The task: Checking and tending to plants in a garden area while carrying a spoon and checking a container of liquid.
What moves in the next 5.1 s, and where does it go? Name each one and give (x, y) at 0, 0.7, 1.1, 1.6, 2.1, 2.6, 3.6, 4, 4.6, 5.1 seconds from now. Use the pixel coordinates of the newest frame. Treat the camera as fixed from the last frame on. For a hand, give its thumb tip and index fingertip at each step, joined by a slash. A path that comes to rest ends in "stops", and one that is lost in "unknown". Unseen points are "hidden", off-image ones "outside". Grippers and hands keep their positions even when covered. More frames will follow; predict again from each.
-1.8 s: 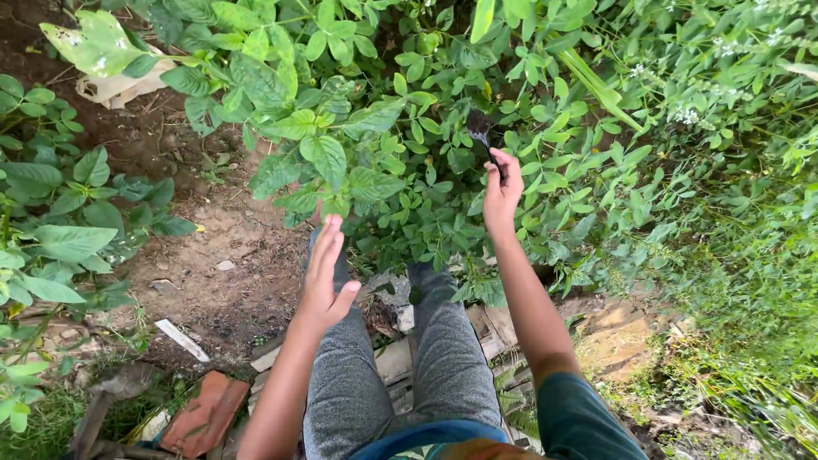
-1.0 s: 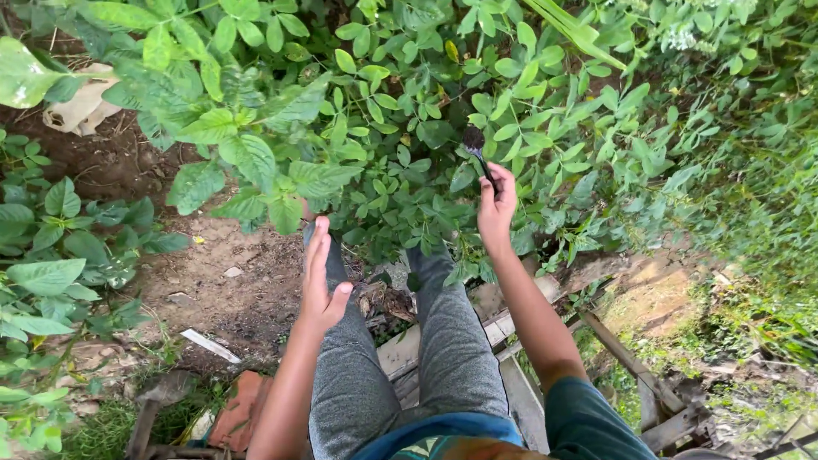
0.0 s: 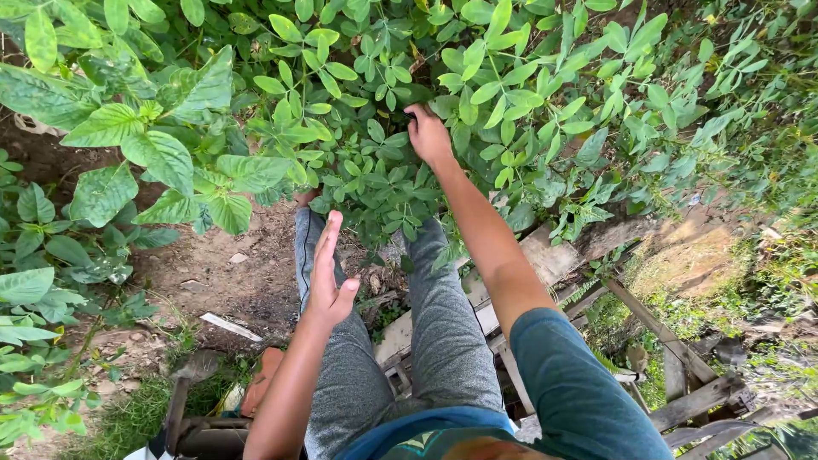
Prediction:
black plastic spoon: hidden hidden hidden hidden (407, 140) (440, 190) (340, 252) (164, 442) outside outside
left hand: (356, 279)/(334, 227) (343, 279)/(322, 225) (351, 273)/(329, 223) (335, 201)/(313, 162) (291, 182)/(277, 166) (301, 250)/(283, 227) (228, 441)/(220, 417) outside outside outside
right hand: (411, 121)/(407, 108) (390, 136)/(384, 121) (400, 133)/(390, 120) (402, 131)/(392, 119) (422, 154)/(413, 138) (450, 203)/(446, 187) (350, 253)/(338, 247) (184, 436)/(165, 440) outside outside

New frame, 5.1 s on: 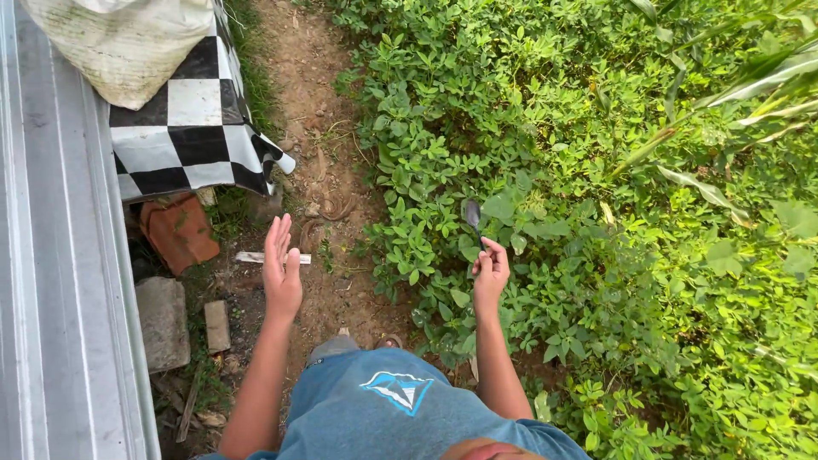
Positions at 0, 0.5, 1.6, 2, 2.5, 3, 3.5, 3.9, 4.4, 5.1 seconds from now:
black plastic spoon: (478, 230) (421, 161) (368, 53) outside outside outside outside outside outside outside
left hand: (296, 247)/(277, 216) (258, 213)/(248, 193) (238, 63)/(240, 52) outside outside outside outside outside outside outside
right hand: (482, 251)/(483, 239) (434, 179)/(429, 171) (376, 71)/(367, 64) (382, 8)/(372, 2) outside outside outside outside outside outside

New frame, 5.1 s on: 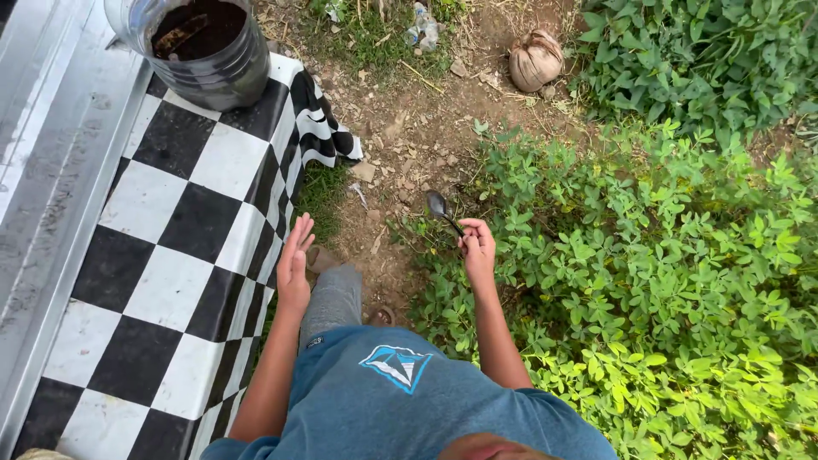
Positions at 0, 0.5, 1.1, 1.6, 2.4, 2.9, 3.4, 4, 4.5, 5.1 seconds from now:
black plastic spoon: (449, 218) (391, 96) outside outside outside outside outside outside outside outside
left hand: (298, 249)/(299, 217) (226, 106)/(227, 82) (157, 59)/(156, 43) (127, 59)/(104, 49) (220, 181)/(192, 196) (135, 53)/(108, 48) (143, 69)/(117, 67) (202, 170)/(178, 175) (103, 58)/(85, 53) outside
right hand: (466, 232)/(461, 221) (413, 104)/(401, 95) (333, 2)/outside outside (196, 35)/(188, 44) outside outside (210, 43)/(213, 53) outside outside

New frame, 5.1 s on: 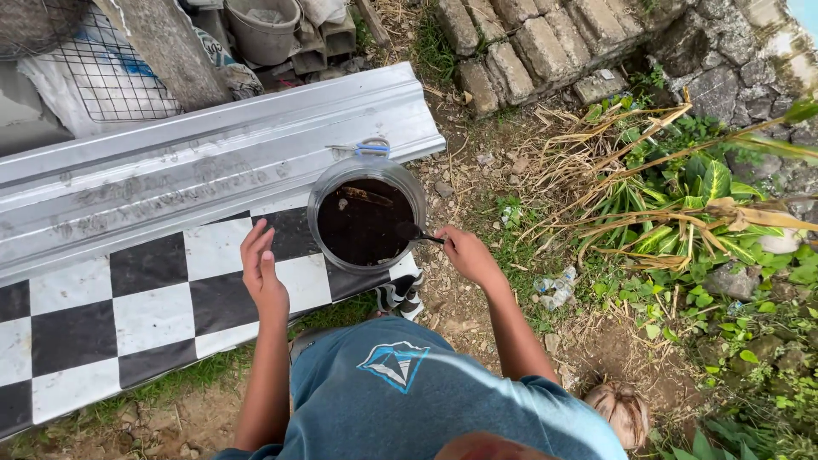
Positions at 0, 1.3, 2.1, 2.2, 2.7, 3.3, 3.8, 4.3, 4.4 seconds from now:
black plastic spoon: (424, 236) (389, 210) (375, 230) (357, 233) (272, 302) (128, 437) outside outside outside
left hand: (267, 248)/(272, 231) (245, 284)/(251, 265) (228, 344)/(231, 324) (213, 361)/(216, 340) outside/(136, 443) outside outside outside outside
right hand: (446, 244)/(438, 235) (410, 217)/(403, 207) (395, 233)/(387, 223) (380, 237)/(372, 226) (297, 297)/(286, 291) (149, 421)/(140, 418) outside outside outside

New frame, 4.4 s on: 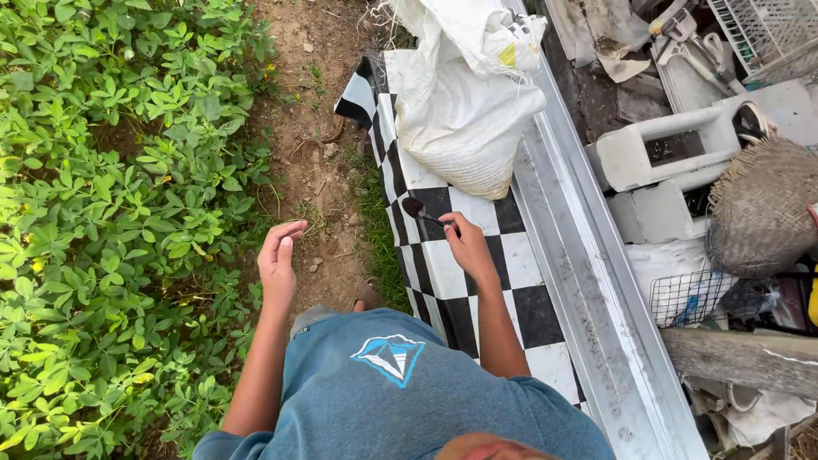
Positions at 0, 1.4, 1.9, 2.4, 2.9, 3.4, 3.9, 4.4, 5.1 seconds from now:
black plastic spoon: (428, 216) (290, 36) outside outside outside outside outside outside outside
left hand: (289, 236)/(300, 224) (157, 63)/(162, 50) (159, 9)/(162, 1) outside outside outside outside outside outside
right hand: (446, 226)/(442, 219) (308, 40)/(303, 36) outside outside outside outside outside outside outside

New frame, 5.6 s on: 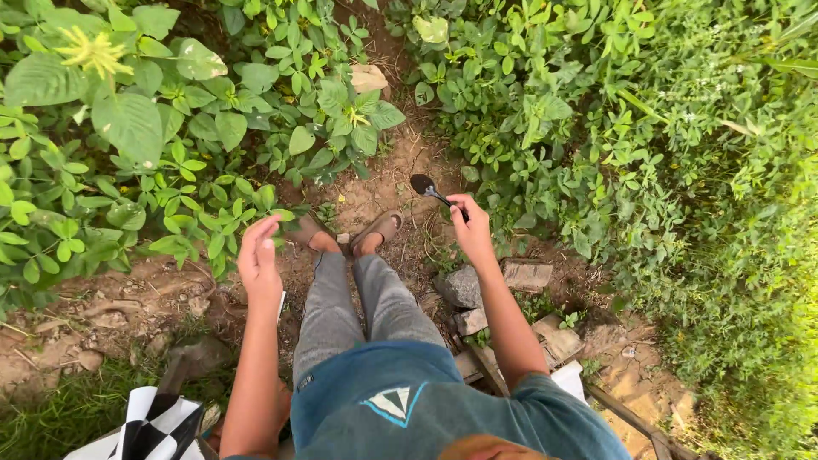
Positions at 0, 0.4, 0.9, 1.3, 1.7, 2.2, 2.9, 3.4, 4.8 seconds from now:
black plastic spoon: (437, 195) (411, 163) (370, 112) hidden hidden hidden (391, 120) (442, 140) (587, 162)
left hand: (268, 235)/(274, 218) (296, 210)/(290, 194) (300, 195)/(295, 180) (311, 199)/(307, 187) (307, 195)/(305, 185) (308, 199)/(306, 188) (321, 209)/(320, 195) (341, 242)/(340, 220) (345, 316)/(341, 285)
right hand: (452, 205)/(450, 197) (420, 169)/(419, 164) (373, 117)/(372, 111) (340, 108)/(347, 92) (328, 90)/(336, 77) (329, 85)/(337, 75) (392, 122)/(394, 121) (446, 151)/(448, 147) (587, 185)/(592, 168)

